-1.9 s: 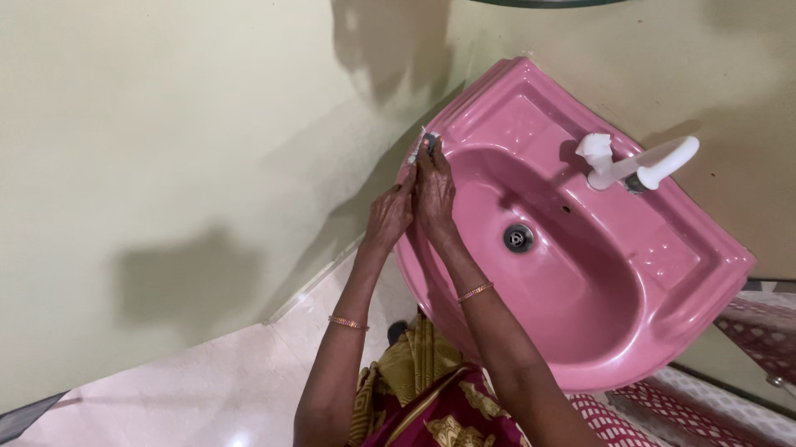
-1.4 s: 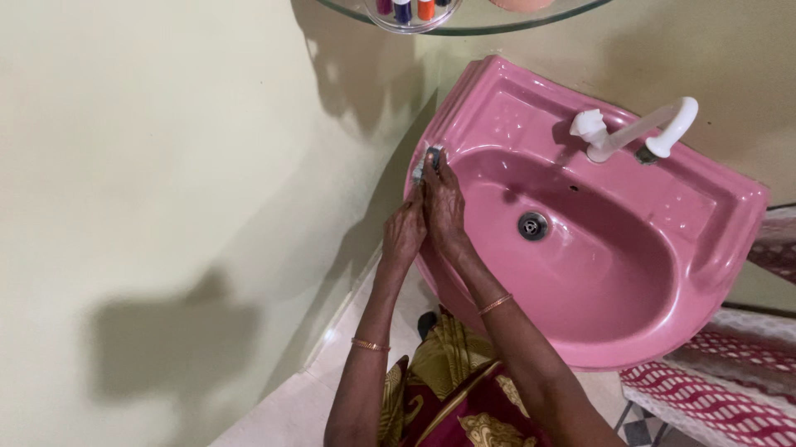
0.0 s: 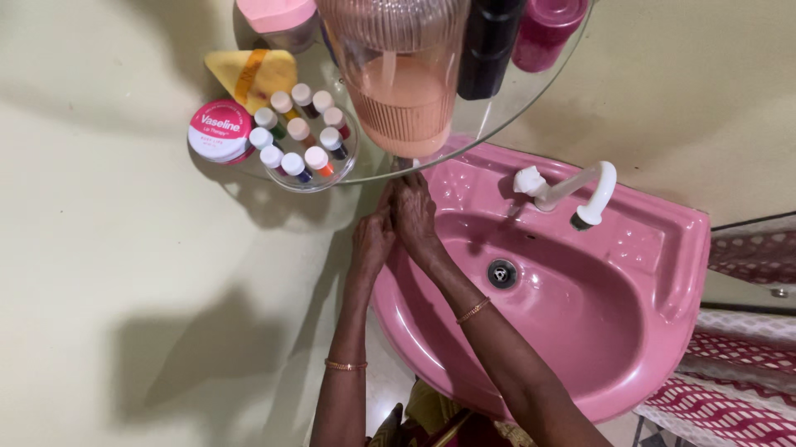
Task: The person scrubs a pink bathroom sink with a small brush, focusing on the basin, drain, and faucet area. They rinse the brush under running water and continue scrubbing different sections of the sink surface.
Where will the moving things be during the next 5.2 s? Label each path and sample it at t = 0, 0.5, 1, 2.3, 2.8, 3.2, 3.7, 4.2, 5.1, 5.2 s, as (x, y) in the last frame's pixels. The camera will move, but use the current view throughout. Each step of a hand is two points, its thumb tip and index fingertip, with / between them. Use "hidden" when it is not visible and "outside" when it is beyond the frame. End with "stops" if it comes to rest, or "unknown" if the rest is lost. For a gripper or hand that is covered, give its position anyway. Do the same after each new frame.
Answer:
grey scrub brush with white bristles: (404, 170) (386, 169) hidden (467, 169) (489, 179) (505, 185) (480, 177) (462, 182) stops
left hand: (387, 221)/(393, 207) (370, 204)/(381, 197) (395, 176)/(399, 178) (451, 213)/(452, 213) (473, 222)/(475, 199) (478, 236)/(478, 229) (463, 232)/(467, 198) (456, 246)/(459, 212) (453, 236)/(452, 216) (453, 237)/(452, 219)
right hand: (399, 196)/(396, 183) (383, 173)/(382, 161) (396, 148)/(404, 139) (468, 189)/(468, 169) (486, 192)/(490, 171) (505, 210)/(506, 178) (478, 198)/(478, 172) (464, 188)/(462, 177) (467, 198)/(466, 180) (463, 201)/(463, 184)

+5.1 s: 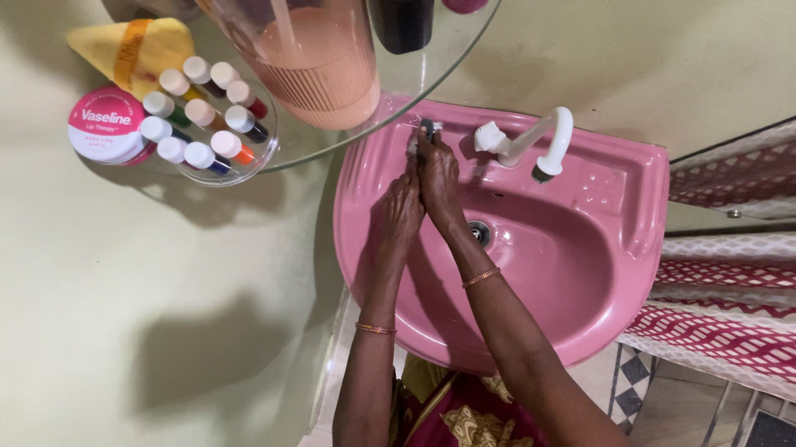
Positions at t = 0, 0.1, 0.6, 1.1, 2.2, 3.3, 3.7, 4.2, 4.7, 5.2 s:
grey scrub brush with white bristles: (423, 137) (419, 138) (435, 145) (437, 137) (412, 146) (395, 141) (387, 147) (379, 126) (349, 130) (339, 174)
left hand: (416, 195)/(412, 175) (417, 197)/(413, 177) (423, 211)/(421, 189) (414, 194)/(412, 177) (415, 197)/(402, 173) (393, 202)/(388, 165) (389, 206)/(378, 175) (374, 166)/(370, 144) (342, 179)/(351, 175) (334, 227)/(339, 221)
right hand: (423, 153)/(419, 134) (419, 156)/(416, 138) (437, 163)/(434, 146) (439, 161)/(437, 126) (416, 149)/(414, 161) (401, 145)/(398, 159) (392, 163)/(386, 140) (382, 139)/(381, 135) (349, 151)/(347, 141) (344, 197)/(332, 170)

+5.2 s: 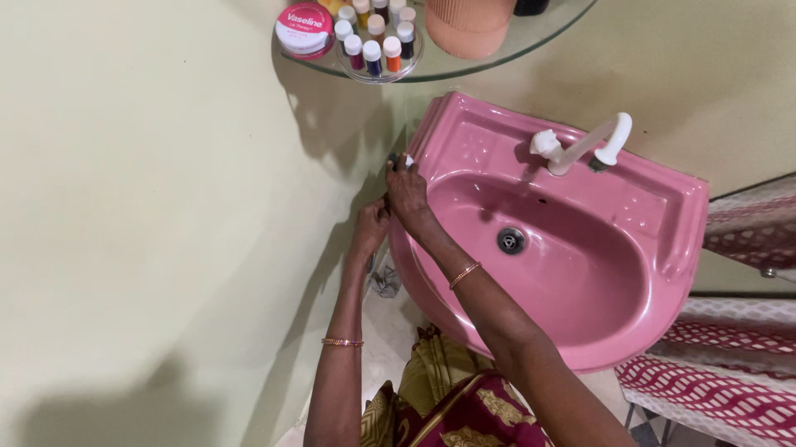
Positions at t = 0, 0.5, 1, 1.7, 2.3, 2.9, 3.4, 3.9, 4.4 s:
grey scrub brush with white bristles: (399, 164) (482, 175) (519, 184) (602, 216) (609, 203) (604, 208) (636, 228) (644, 233) (650, 229)
left hand: (383, 209)/(389, 205) (469, 215)/(468, 200) (500, 226)/(498, 213) (585, 249)/(593, 220) (592, 244)/(597, 216) (589, 246)/(590, 219) (607, 279)/(613, 246) (617, 281)/(624, 251) (624, 268)/(629, 244)
right hand: (397, 186)/(394, 159) (482, 182)/(483, 169) (516, 202)/(524, 176) (626, 206)/(616, 204) (611, 205)/(603, 208) (609, 219)/(605, 200) (635, 252)/(643, 222) (661, 250)/(644, 228) (653, 242)/(655, 223)

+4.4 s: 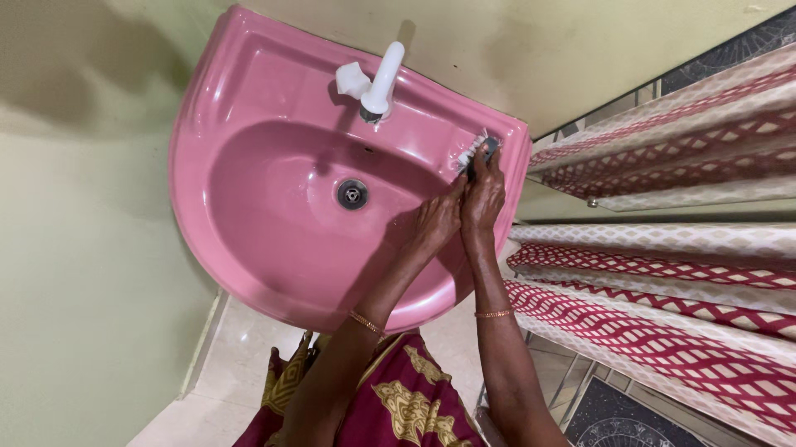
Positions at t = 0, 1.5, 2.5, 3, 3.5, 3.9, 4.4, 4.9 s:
grey scrub brush with white bristles: (476, 156) (427, 127) (373, 129) (407, 146) (432, 127) (428, 103) (483, 125) (530, 171)
left hand: (456, 199)/(460, 174) (411, 174)/(414, 150) (354, 187)/(360, 167) (396, 188)/(397, 163) (438, 191)/(436, 173) (437, 167)/(437, 148) (473, 180)/(471, 146) (516, 240)/(517, 208)
right hand: (478, 170)/(481, 150) (429, 137)/(428, 117) (375, 147)/(374, 124) (411, 147)/(404, 142) (435, 141)/(442, 113) (437, 134)/(428, 97) (489, 145)/(489, 117) (530, 179)/(545, 162)

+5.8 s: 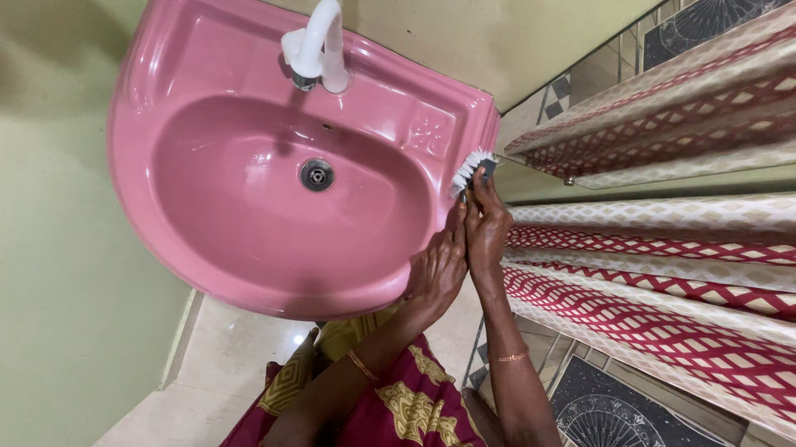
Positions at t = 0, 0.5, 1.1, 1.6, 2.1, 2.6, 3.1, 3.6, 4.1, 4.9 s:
grey scrub brush with white bristles: (474, 173) (503, 137) (481, 214) (468, 239) (458, 267) (451, 272) (400, 268) (348, 262) (303, 260) (203, 259)
left hand: (456, 247)/(453, 201) (489, 202)/(484, 208) (453, 279)/(461, 237) (439, 294)/(446, 257) (437, 325)/(439, 289) (429, 332)/(434, 295) (392, 333)/(386, 299) (344, 330)/(337, 295) (300, 325)/(292, 290) (217, 326)/(199, 291)
right hand: (472, 198)/(480, 171) (500, 152)/(513, 132) (478, 229)/(492, 211) (462, 256)/(473, 235) (453, 285)/(461, 264) (448, 292)/(457, 270) (399, 298)/(402, 273) (346, 285)/(347, 262) (304, 281)/(304, 259) (212, 282)/(203, 259)

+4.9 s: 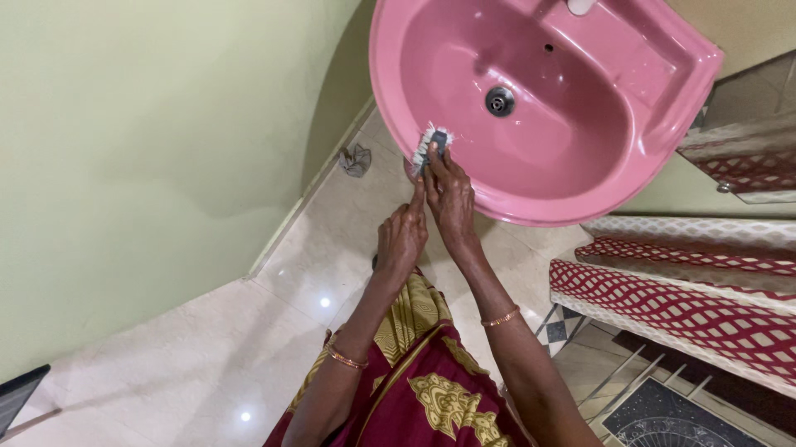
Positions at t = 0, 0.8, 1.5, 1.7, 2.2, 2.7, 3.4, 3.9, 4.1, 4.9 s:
grey scrub brush with white bristles: (430, 149) (393, 116) (389, 86) (383, 78) (366, 48) (353, 50) (373, 64) (398, 55) (403, 47) (414, 73)
left hand: (416, 216)/(415, 178) (397, 181)/(387, 148) (389, 162)/(380, 126) (387, 160)/(375, 119) (372, 135)/(361, 92) (354, 141)/(349, 93) (361, 137)/(360, 97) (379, 126)/(382, 83) (384, 116)/(386, 72) (402, 123)/(403, 103)
right hand: (431, 173)/(432, 149) (402, 132)/(395, 105) (394, 106)/(386, 74) (390, 104)/(380, 71) (369, 63)/(367, 25) (353, 71)/(343, 37) (377, 89)/(373, 53) (399, 73)/(406, 45) (404, 61)/(411, 39) (421, 78)/(438, 66)

